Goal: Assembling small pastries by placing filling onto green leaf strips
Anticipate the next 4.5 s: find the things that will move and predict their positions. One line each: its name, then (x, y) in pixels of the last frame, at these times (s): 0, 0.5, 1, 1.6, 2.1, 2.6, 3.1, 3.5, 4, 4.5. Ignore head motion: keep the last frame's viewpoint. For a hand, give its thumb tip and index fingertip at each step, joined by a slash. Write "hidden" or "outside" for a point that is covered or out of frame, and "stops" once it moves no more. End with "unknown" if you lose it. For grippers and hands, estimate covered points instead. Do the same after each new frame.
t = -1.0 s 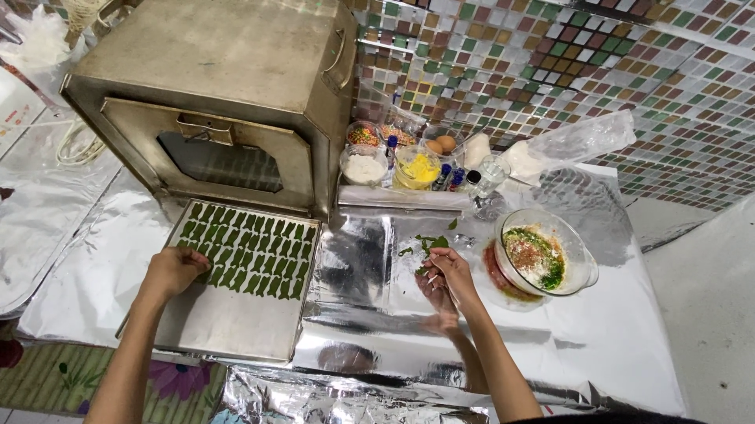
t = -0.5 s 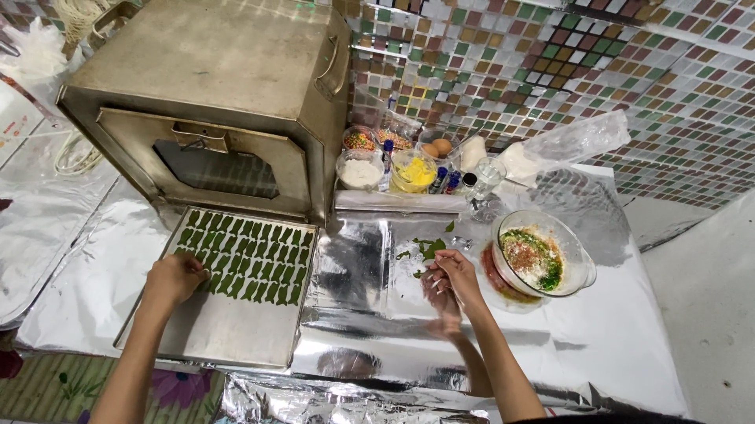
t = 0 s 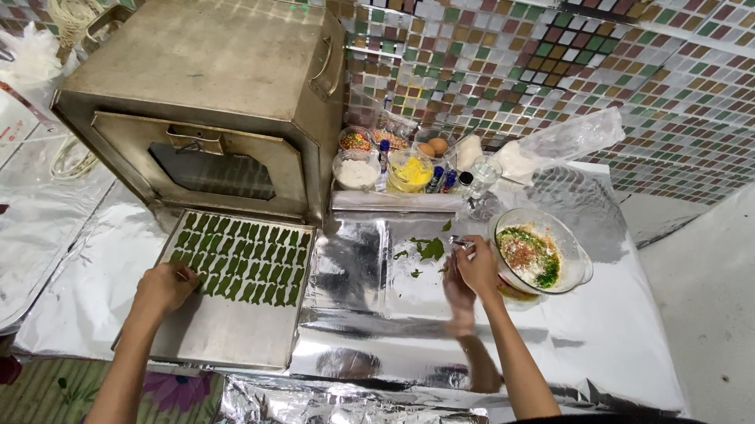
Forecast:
left hand: (190, 279)/(192, 278) (239, 276)/(239, 267) (367, 278)/(369, 269) (408, 272)/(418, 251) (418, 273)/(429, 253) stops
right hand: (456, 247)/(463, 239) (460, 250)/(465, 241) (461, 248)/(461, 240) (440, 250)/(434, 239) (441, 249)/(434, 239) (439, 251)/(434, 240) (446, 243)/(456, 260) (436, 245)/(449, 262) stops

